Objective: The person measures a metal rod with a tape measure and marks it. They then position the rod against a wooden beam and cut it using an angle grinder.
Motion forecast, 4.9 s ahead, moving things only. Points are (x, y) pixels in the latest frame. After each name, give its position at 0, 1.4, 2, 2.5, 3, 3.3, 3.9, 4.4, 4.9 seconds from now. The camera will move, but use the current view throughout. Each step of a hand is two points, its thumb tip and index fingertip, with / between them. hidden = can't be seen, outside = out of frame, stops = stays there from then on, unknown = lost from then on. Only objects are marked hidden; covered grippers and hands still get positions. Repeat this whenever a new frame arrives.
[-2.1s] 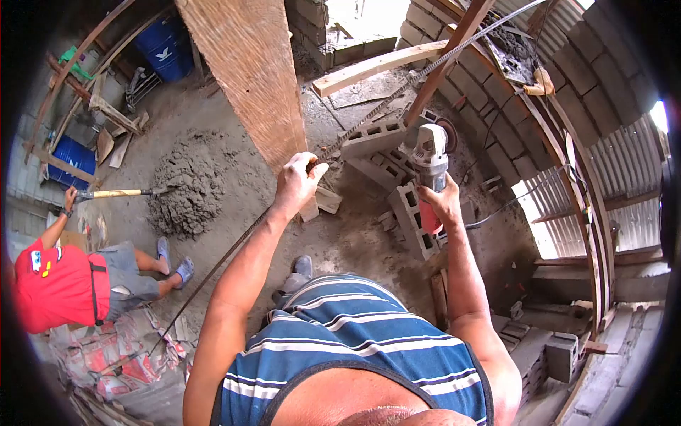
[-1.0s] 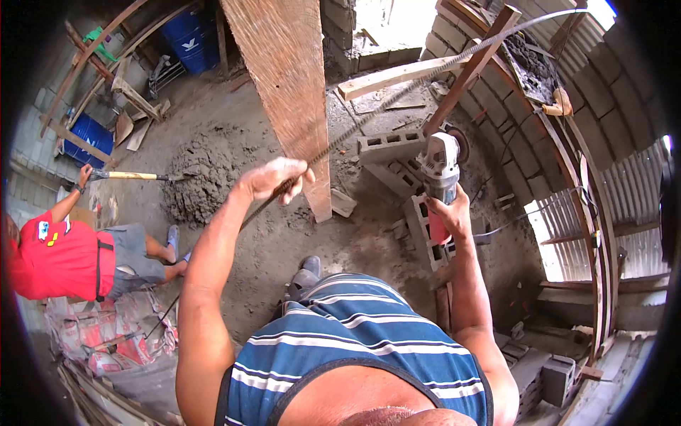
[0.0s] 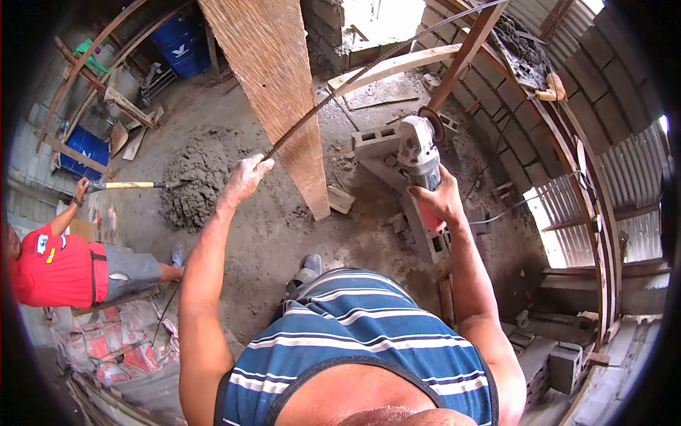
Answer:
long steel rebar rod: (293, 131) (281, 120) (293, 126) (293, 127) (289, 133) (289, 135) (289, 132) (290, 142) (315, 156)
grey and red angle grinder: (424, 167) (340, 141) (343, 133) (342, 135) (340, 134) (339, 138) (339, 139) (408, 159) (388, 165)
left hand: (271, 158)/(263, 164) (270, 138)/(254, 150) (282, 141)/(272, 154) (282, 142)/(271, 154) (281, 143)/(277, 147) (279, 145)/(274, 152) (276, 147)/(272, 152) (285, 151)/(276, 166) (307, 165)/(306, 178)
right hand: (413, 186)/(422, 164) (340, 171)/(356, 137) (344, 161)/(361, 134) (344, 163)/(362, 142) (342, 161)/(359, 138) (332, 161)/(350, 139) (333, 160)/(351, 138) (395, 175)/(407, 158) (380, 189)/(396, 163)

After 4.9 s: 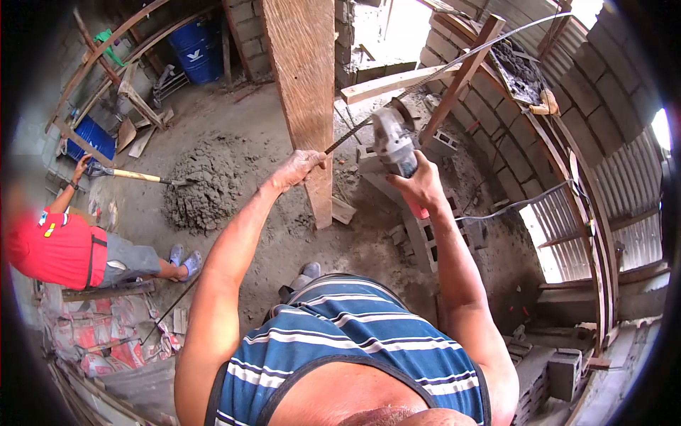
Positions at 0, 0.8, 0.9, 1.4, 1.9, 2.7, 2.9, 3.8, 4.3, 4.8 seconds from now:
long steel rebar rod: (334, 146) (334, 139) (335, 138) (332, 138) (329, 134) (324, 138) stops
grey and red angle grinder: (399, 154) (366, 139) stops
left hand: (327, 152)/(323, 167) (327, 145)/(320, 154) (328, 146)/(320, 155) (325, 144)/(321, 148) (320, 140)/(320, 143) (317, 143)/(318, 143) stops
right hand: (392, 174)/(405, 154) (366, 159)/(382, 147) (366, 159)/(382, 146) (364, 158)/(381, 145) (361, 154)/(373, 139) (357, 152)/(368, 138) stops

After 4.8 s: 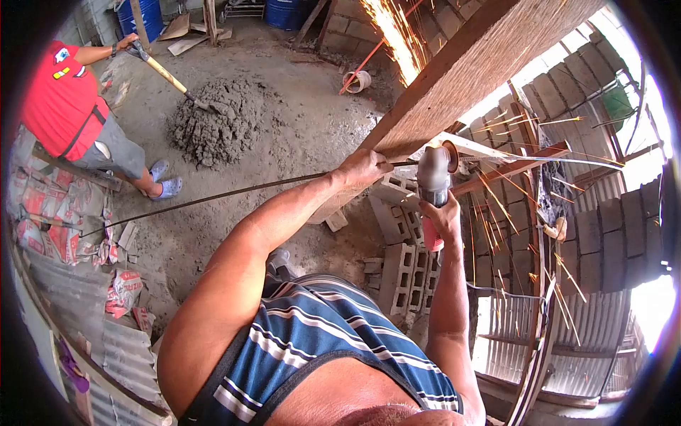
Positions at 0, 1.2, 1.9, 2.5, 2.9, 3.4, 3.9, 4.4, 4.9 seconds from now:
long steel rebar rod: (398, 164) (398, 164) (399, 164) (398, 164) (398, 164) (399, 164) (402, 164) (439, 108) (409, 176)
grey and red angle grinder: (434, 186) (434, 186) (434, 186) (434, 185) (433, 185) (435, 187) (507, 228) (518, 258) (525, 299)
left hand: (389, 167)/(386, 166) (390, 165)/(384, 165) (390, 168)/(385, 165) (389, 166)/(385, 165) (390, 166)/(385, 165) (391, 166)/(384, 165) (396, 166)/(383, 167) (428, 111)/(402, 120) (405, 182)/(392, 178)
right hand: (423, 200)/(431, 189) (425, 200)/(432, 192) (425, 201)/(434, 192) (424, 200)/(434, 192) (424, 199)/(433, 190) (423, 201)/(434, 193) (493, 234)/(500, 225) (506, 263)/(511, 253) (512, 301)/(520, 294)

